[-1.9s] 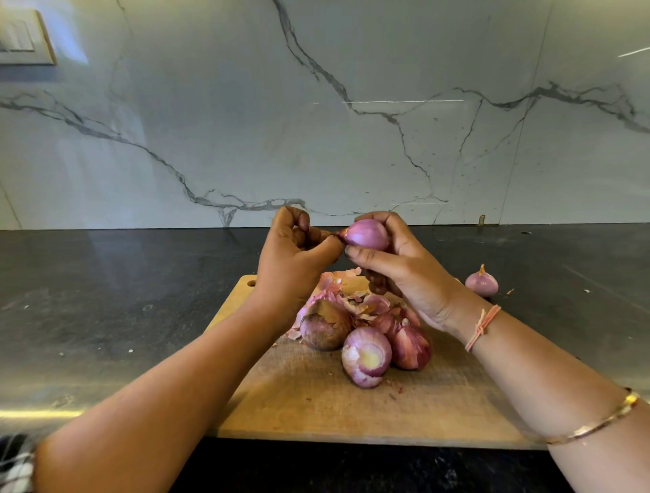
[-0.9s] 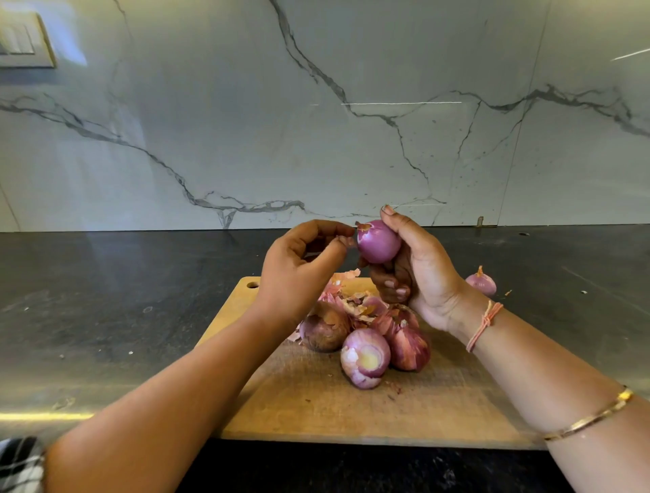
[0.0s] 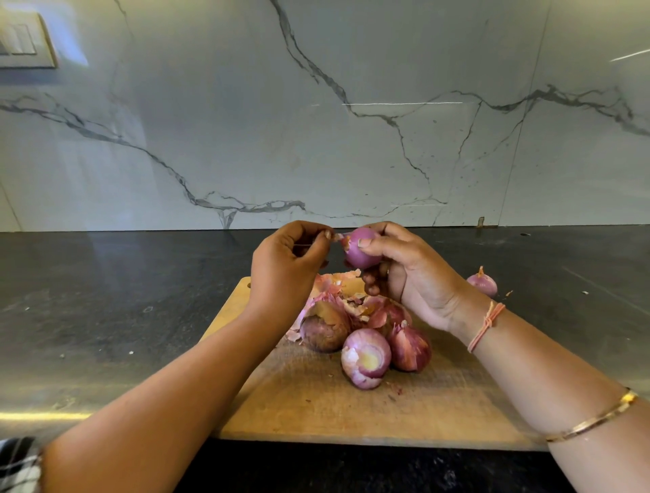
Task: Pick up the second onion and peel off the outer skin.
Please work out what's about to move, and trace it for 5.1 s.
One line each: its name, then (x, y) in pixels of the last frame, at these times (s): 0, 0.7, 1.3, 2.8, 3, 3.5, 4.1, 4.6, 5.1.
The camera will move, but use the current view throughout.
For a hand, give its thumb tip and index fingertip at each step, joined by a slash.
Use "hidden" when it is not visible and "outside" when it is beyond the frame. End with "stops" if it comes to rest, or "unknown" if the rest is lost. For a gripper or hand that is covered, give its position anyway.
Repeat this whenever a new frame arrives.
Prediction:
small peeled purple onion: (364, 247) (371, 245) (363, 255) (365, 239) (372, 236) (355, 243) (352, 249) (366, 246) (362, 247)
left hand: (326, 232)/(335, 231) (337, 245)/(350, 240) (344, 247)/(350, 250) (331, 232)/(338, 235) (327, 231)/(335, 237) (335, 236)/(340, 236) (331, 238)/(337, 239) (333, 241)/(342, 239) (338, 239)/(346, 230)
right hand: (351, 251)/(353, 241) (345, 260)/(362, 229) (335, 267)/(367, 244) (359, 234)/(349, 218) (360, 241)/(355, 221) (350, 253)/(346, 231) (356, 259)/(339, 242) (370, 225)/(344, 244) (353, 246)/(342, 237)

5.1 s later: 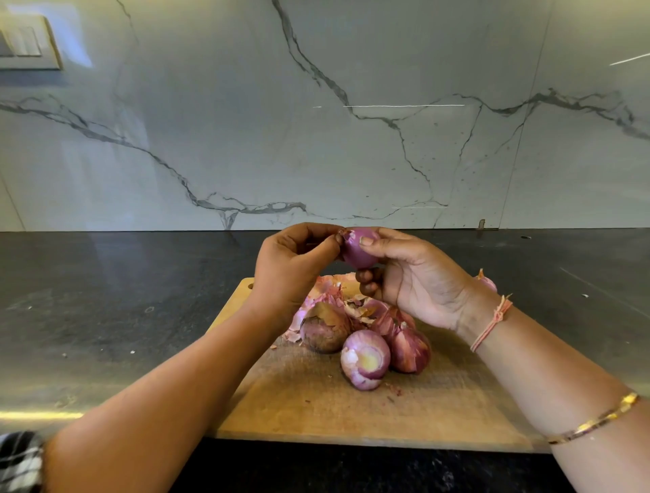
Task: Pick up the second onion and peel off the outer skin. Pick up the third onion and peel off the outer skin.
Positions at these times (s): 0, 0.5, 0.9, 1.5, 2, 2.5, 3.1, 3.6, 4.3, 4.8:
small peeled purple onion: (362, 248) (362, 257) (370, 250) (350, 244) (353, 243) (354, 247) (377, 246) (411, 230) (489, 248) (496, 300)
left hand: (338, 240)/(346, 231) (335, 244)/(344, 238) (341, 244)/(347, 240) (325, 241)/(330, 242) (329, 238)/(334, 235) (330, 240)/(338, 238) (346, 248)/(355, 250) (326, 237)/(332, 242) (337, 260)/(348, 257) (331, 248)/(340, 254)
right hand: (353, 247)/(342, 238) (356, 251)/(342, 255) (364, 227)/(348, 252) (339, 261)/(342, 218) (339, 258)/(340, 229) (360, 239)/(345, 239) (378, 225)/(373, 238) (416, 209)/(393, 222) (479, 246)/(482, 232) (489, 300)/(487, 283)

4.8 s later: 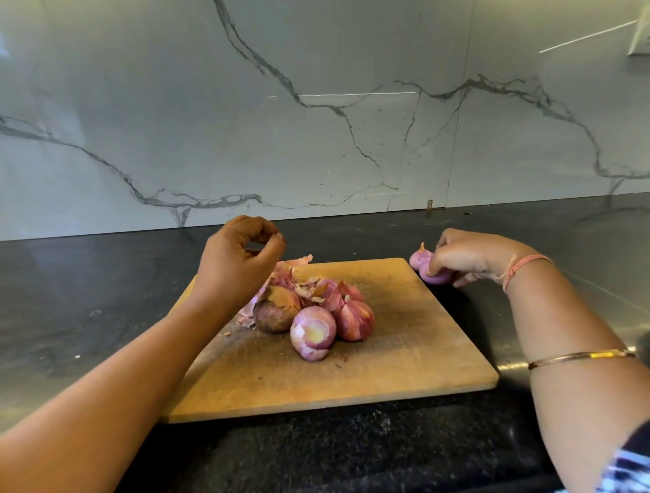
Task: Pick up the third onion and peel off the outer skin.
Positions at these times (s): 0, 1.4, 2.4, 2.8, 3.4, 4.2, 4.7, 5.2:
brown-skinned red onion: (277, 310) (277, 310) (278, 310) (279, 309) (276, 280) (272, 228) (292, 232) (302, 219)
pile of onion peels: (296, 283) (290, 283) (296, 289) (277, 284) stops
left hand: (278, 233)/(286, 238) (246, 232)/(260, 240) (285, 331)/(307, 287) (286, 325)/(304, 285) (283, 300)/(294, 262) (283, 227)/(278, 219) (266, 209)/(277, 227) (275, 226)/(275, 209)
right hand: (430, 271)/(429, 256) (319, 267)/(311, 282) (323, 254)/(321, 273) (310, 255)/(306, 280) (332, 225)/(323, 237) (274, 219)/(266, 212) (270, 236)/(275, 203) (294, 226)/(290, 198)

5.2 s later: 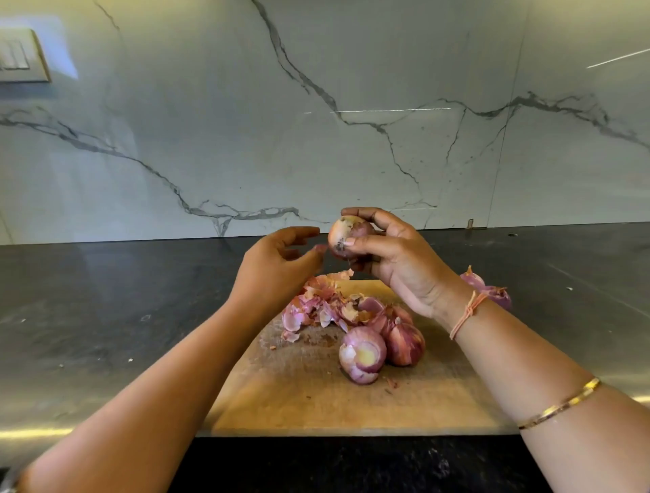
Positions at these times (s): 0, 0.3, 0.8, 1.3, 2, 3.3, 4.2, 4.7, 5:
brown-skinned red onion: (350, 237) (347, 242) (341, 245) (348, 245) (349, 246) (358, 239) (356, 249) (360, 250) (361, 246)
left hand: (322, 243)/(322, 226) (326, 236)/(327, 221) (312, 235)/(320, 230) (324, 241)/(329, 226) (315, 235)/(322, 228) (318, 247)/(330, 230) (349, 258)/(355, 227) (367, 269)/(347, 243) (363, 264)/(342, 241)
right hand: (342, 244)/(339, 216) (327, 258)/(333, 220) (325, 262)/(328, 214) (331, 260)/(331, 230) (334, 255)/(331, 221) (370, 232)/(337, 218) (360, 233)/(348, 237) (363, 230)/(343, 244) (366, 227)/(348, 244)

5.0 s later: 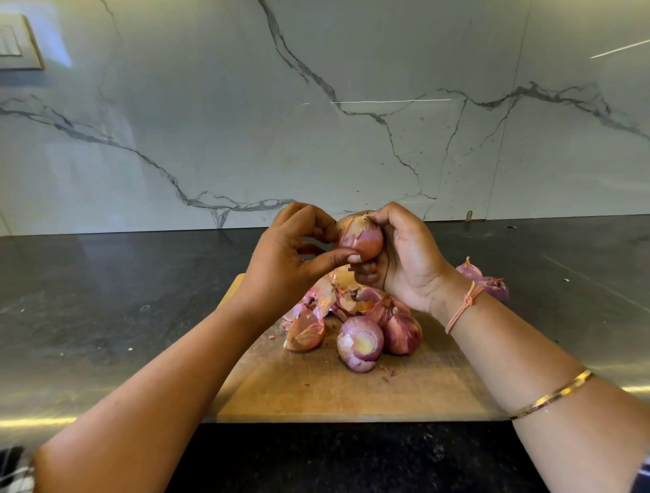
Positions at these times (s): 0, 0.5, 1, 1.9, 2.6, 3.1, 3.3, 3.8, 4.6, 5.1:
brown-skinned red onion: (360, 237) (351, 244) (367, 229) (350, 240) (346, 233) (351, 227) (348, 235) (355, 237) (362, 235) (363, 240)
left hand: (361, 254)/(340, 231) (334, 238)/(324, 215) (319, 237)/(323, 231) (348, 257)/(341, 225) (344, 255)/(334, 219) (339, 247)/(324, 235) (335, 252)/(332, 214) (335, 251)/(328, 229) (335, 248)/(334, 219) (342, 247)/(341, 233)
right hand: (364, 217)/(346, 234) (354, 226)/(330, 227) (379, 210)/(359, 212) (353, 223)/(334, 225) (352, 211)/(334, 223) (352, 215)/(343, 213) (348, 218)/(348, 224) (349, 213)/(353, 228) (363, 209)/(358, 226) (357, 209)/(348, 236)

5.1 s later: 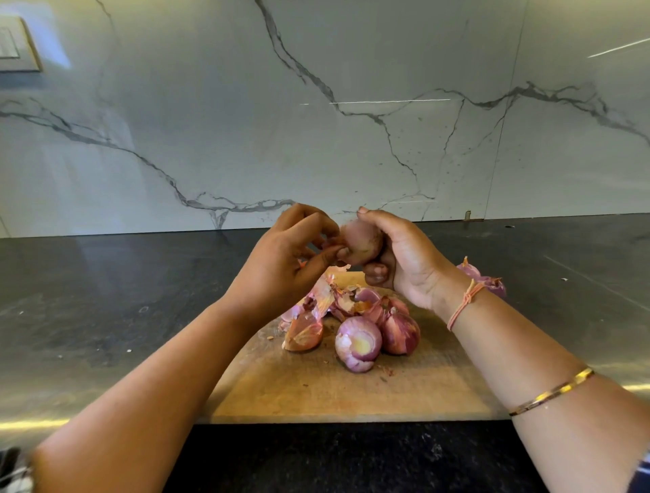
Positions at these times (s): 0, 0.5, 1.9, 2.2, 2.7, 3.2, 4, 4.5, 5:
brown-skinned red onion: (361, 241) (357, 239) (344, 240) (350, 235) (344, 244) (347, 238) (341, 249) (345, 239) (341, 245)
left hand: (339, 247)/(339, 234) (325, 237)/(317, 240) (300, 235)/(294, 225) (295, 238)/(293, 227) (336, 244)/(334, 230) (327, 238)/(331, 228) (326, 242)/(330, 240) (323, 235)/(332, 226) (322, 236)/(326, 237)
right hand: (354, 210)/(346, 237) (356, 212)/(355, 225) (336, 244)/(335, 220) (352, 236)/(334, 220) (343, 234)/(329, 225) (351, 226)/(339, 220) (339, 239)/(323, 229) (344, 229)/(332, 219) (338, 236)/(328, 226)

